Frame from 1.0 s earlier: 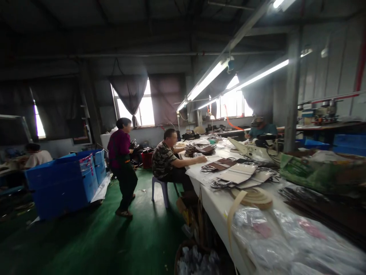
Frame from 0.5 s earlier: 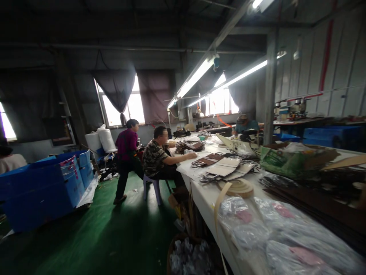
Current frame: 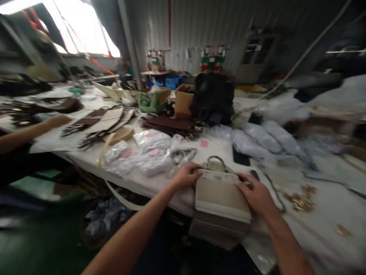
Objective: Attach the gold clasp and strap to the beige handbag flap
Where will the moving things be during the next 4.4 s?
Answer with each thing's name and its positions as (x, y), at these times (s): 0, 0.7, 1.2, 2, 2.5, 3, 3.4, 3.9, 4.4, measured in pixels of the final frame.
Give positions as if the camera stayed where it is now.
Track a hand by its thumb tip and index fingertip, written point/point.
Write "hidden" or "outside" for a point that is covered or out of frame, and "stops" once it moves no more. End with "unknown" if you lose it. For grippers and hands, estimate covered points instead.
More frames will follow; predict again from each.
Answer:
small shiny metal clasp plate: hidden hidden hidden hidden hidden hidden (251, 182) (239, 176) (227, 174)
left hand: (201, 173)/(202, 169) (203, 177)/(204, 171) (209, 176)/(204, 170) unknown

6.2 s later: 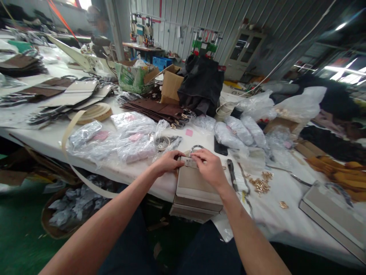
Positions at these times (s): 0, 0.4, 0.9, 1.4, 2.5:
small shiny metal clasp plate: (189, 156) (206, 172) (214, 178) hidden hidden
left hand: (185, 163)/(186, 158) (186, 164)/(186, 158) (185, 160)/(191, 150) (210, 173)/(210, 163) (213, 168)/(209, 161)
right hand: (196, 157)/(192, 158) (208, 173)/(209, 174) (217, 180)/(218, 176) (231, 176)/(224, 170) (214, 168)/(215, 165)

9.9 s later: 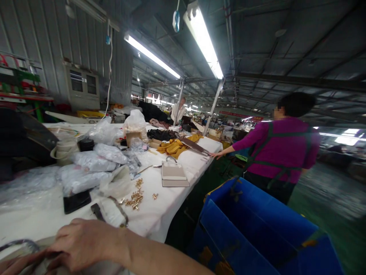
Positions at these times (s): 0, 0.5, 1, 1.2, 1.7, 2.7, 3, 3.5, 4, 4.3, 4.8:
beige handbag with handle and clasp straps: (34, 266) outside outside outside outside outside outside outside outside outside outside
small shiny metal clasp plate: hidden hidden hidden hidden outside outside outside outside (48, 269) (49, 268) (43, 270)
slim dark metal hand tool: (98, 213) (98, 213) (98, 213) (98, 213) (98, 213) (98, 213) (98, 213) (98, 213) (108, 226) (103, 226) (34, 256)
right hand: (44, 265)/(52, 257) (46, 267)/(50, 258) (44, 272)/(48, 264) (58, 245)/(46, 257) (32, 274)/(28, 274) outside outside outside (85, 218)/(98, 213) (80, 208)/(91, 206) (8, 230)/(35, 249)

